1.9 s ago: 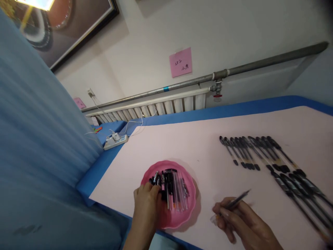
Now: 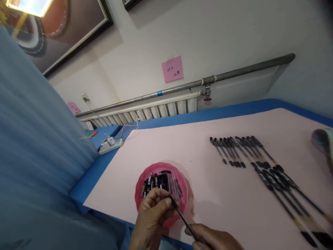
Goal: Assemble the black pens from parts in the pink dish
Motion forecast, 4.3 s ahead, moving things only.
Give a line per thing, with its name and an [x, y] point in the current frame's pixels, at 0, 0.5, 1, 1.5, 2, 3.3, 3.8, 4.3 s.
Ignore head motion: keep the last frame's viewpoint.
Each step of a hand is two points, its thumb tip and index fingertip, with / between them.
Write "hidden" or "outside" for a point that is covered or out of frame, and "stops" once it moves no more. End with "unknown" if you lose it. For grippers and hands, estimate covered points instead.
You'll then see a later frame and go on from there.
clear pen barrel with black refill: [188, 226] [194, 230] [208, 214] [219, 202] [222, 203] [226, 213] [224, 215] [223, 214]
black pen grip sleeve: [174, 203] [181, 209] [204, 199] [225, 190] [232, 194] [246, 209] [245, 211] [241, 208]
left hand: [173, 197]/[168, 194] [181, 205]/[178, 199] [168, 196]/[164, 188] [161, 195]/[168, 194] [171, 197]/[172, 198] [195, 212]/[196, 221] [191, 206]/[200, 229] [198, 213]/[198, 232]

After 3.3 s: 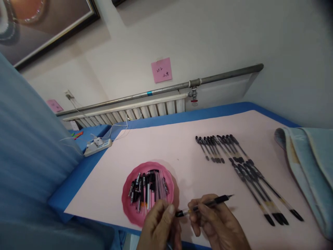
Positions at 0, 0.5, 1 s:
left hand: [178, 206]/[180, 215] [175, 201]/[183, 222] [182, 207]/[182, 225]

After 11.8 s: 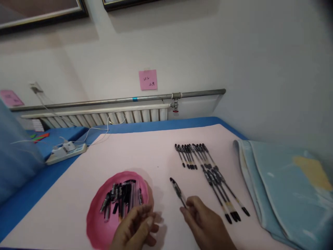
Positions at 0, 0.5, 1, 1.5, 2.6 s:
clear pen barrel with black refill: [182, 199] [206, 186] stops
black and clear pen cap: [175, 185] [201, 177] [198, 174] stops
right hand: [183, 206]/[187, 213] [210, 188]/[208, 196] [178, 201]/[177, 203] [154, 206]/[152, 213] [163, 195]/[161, 206]

